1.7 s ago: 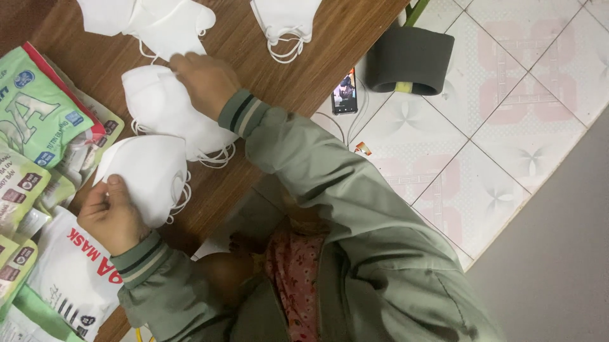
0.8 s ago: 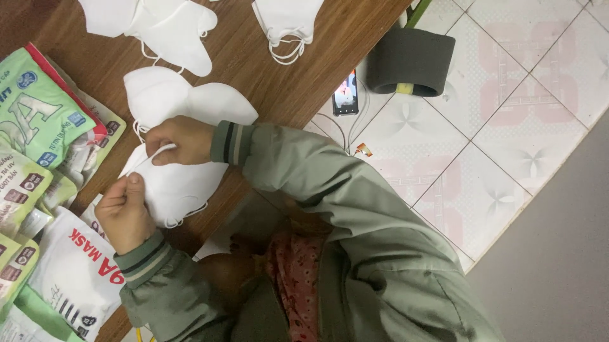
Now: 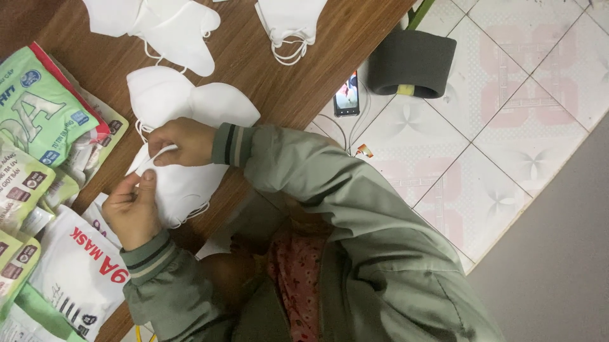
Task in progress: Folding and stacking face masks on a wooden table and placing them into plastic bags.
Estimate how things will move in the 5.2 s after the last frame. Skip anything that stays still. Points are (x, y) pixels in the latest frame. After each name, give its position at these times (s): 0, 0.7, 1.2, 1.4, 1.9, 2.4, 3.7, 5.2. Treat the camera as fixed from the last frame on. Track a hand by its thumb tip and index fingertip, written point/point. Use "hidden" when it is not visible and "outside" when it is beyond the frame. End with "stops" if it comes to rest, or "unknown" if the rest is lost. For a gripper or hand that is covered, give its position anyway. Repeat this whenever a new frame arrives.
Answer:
stack of white face masks: (176, 187) (170, 183) (151, 176) (152, 174) (151, 175) (151, 175) (144, 177) (149, 174)
white face mask: (188, 183) (175, 182) hidden hidden hidden hidden hidden hidden
white face mask: (225, 105) (225, 105) (216, 121) (216, 121) (211, 120) (212, 119) (156, 107) hidden
white face mask: hidden hidden hidden hidden hidden hidden (213, 127) (225, 114)
left hand: (150, 174)/(143, 172) (137, 172)/(137, 176) (115, 178)/(113, 178) (116, 177)/(115, 177) (117, 176)/(116, 178) (118, 175)/(117, 179) (112, 177)/(113, 181) (119, 178)/(114, 176)
right hand: (155, 163)/(153, 158) (155, 163)/(138, 148) (217, 109)/(218, 78) (219, 109)/(219, 81) (222, 96)/(209, 79) (220, 101)/(216, 84) (172, 87)/(158, 55) (230, 101)/(223, 66)

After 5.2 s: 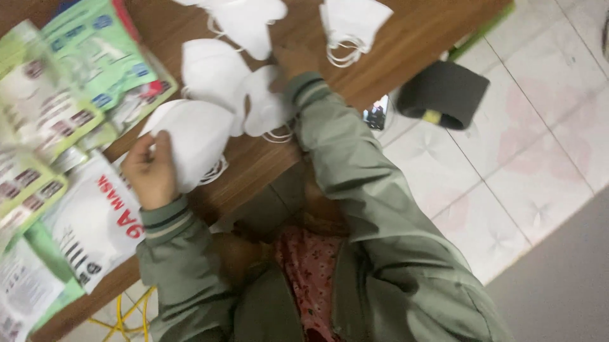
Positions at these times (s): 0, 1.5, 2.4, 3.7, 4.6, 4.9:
stack of white face masks: (190, 138) (188, 141) (213, 145) (202, 136) (212, 132) (211, 134)
white face mask: (266, 100) (245, 70) (220, 140) hidden hidden hidden
white face mask: hidden (338, 74) (338, 74) (284, 86) (210, 126) (192, 135)
left hand: (163, 134)/(159, 132) (160, 133)/(157, 136) (185, 131)/(180, 130) (173, 129)/(166, 130) (177, 129)/(173, 126) (182, 128)/(179, 125)
right hand: (274, 89)/(275, 55) (245, 49)/(248, 43) (211, 123)/(208, 118) (277, 76)/(282, 55) (219, 110)/(215, 95) (211, 115)/(211, 100)

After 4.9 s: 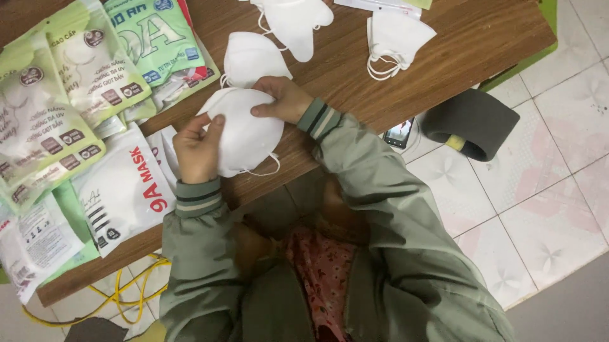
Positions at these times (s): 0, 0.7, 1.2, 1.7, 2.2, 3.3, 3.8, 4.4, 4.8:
stack of white face masks: (243, 128) (212, 119) (212, 120) (223, 122) (230, 123) (226, 123) (226, 119) (223, 120) (251, 129)
small pile of white face masks: (254, 59) (257, 70) (302, 88) (306, 76) (307, 75) (325, 64) stops
white face mask: hidden hidden hidden hidden (308, 74) (276, 103) (280, 42) (276, 83) (259, 127)
left hand: (217, 118)/(214, 115) (186, 117)/(182, 113) (185, 116)/(178, 116) (196, 115)/(188, 116) (205, 115)/(199, 113) (210, 114)/(206, 113) (204, 112)/(199, 112) (204, 113)/(199, 112) (220, 114)/(219, 113)
right hand: (247, 110)/(248, 96) (272, 111)/(269, 107) (276, 119)/(289, 106) (305, 78)/(322, 51) (310, 83)/(328, 55) (286, 70)/(274, 37) (303, 59)/(300, 11) (285, 61)/(282, 55) (259, 101)/(257, 96)

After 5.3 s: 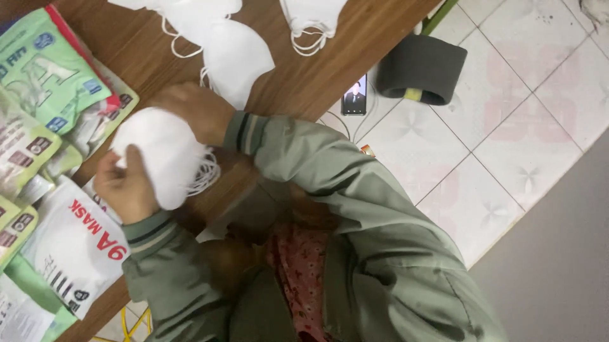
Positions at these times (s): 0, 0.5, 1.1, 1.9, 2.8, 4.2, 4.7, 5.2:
stack of white face masks: (162, 154) (163, 172) (134, 150) (153, 130) (150, 137) (160, 125) (161, 148) (166, 168)
left hand: (129, 147)/(123, 153) (118, 152)/(125, 143) (120, 145)/(114, 133) (195, 168)/(143, 139) (190, 149)/(157, 132) (207, 175)/(203, 175) (110, 158)/(90, 137) (114, 153)/(141, 141)
right hand: (174, 121)/(148, 104) (166, 150)/(156, 139) (163, 147)/(164, 140) (182, 150)/(181, 133) (175, 135)/(185, 133) (162, 113)/(157, 96) (161, 148)/(152, 131) (161, 131)/(143, 139)

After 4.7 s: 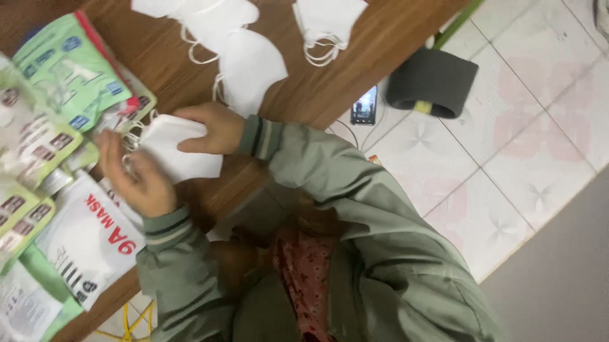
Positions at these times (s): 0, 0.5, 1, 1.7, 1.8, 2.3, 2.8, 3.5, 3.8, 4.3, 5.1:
stack of white face masks: (179, 149) (181, 168) (170, 175) (175, 175) (174, 175) (176, 175) (178, 174) stops
left hand: (131, 156)/(115, 136) (134, 152)/(159, 142) (118, 150)/(160, 127) (120, 150)/(165, 125) (125, 152)/(168, 127) (119, 154)/(165, 127) (122, 152)/(164, 129) (128, 152)/(165, 127) (130, 152)/(168, 128) (131, 151)/(162, 124) (134, 147)/(155, 127)
right hand: (179, 149)/(171, 132) (180, 133)/(163, 140) (174, 150)/(149, 116) (178, 153)/(159, 133) (172, 154)/(146, 117) (184, 159)/(166, 138) (178, 144)/(160, 133) (178, 150)/(157, 132) (179, 155)/(161, 136) (178, 150)/(155, 132) (181, 149)/(159, 132)

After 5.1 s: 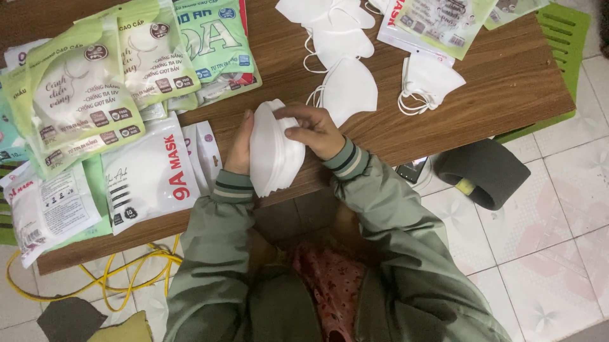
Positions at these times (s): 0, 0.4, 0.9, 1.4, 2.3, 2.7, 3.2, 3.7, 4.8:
stack of white face masks: (276, 147) (277, 148) (277, 146) (278, 146) (280, 141) (294, 100) (255, 111) (262, 112) (197, 88)
left hand: (259, 111)/(269, 103) (260, 108)/(269, 102) (261, 108)/(265, 102) (264, 107)/(265, 102) (265, 104)/(251, 111) (251, 112)/(269, 141) (274, 131)/(262, 106) (286, 134)/(264, 103) (238, 109)/(225, 90)
right hand: (286, 129)/(278, 108) (285, 132)/(277, 115) (287, 124)/(277, 109) (284, 130)/(276, 102) (281, 132)/(285, 88) (304, 98)/(317, 71) (287, 128)/(285, 98) (277, 139)/(289, 100) (421, 37)/(430, 21)

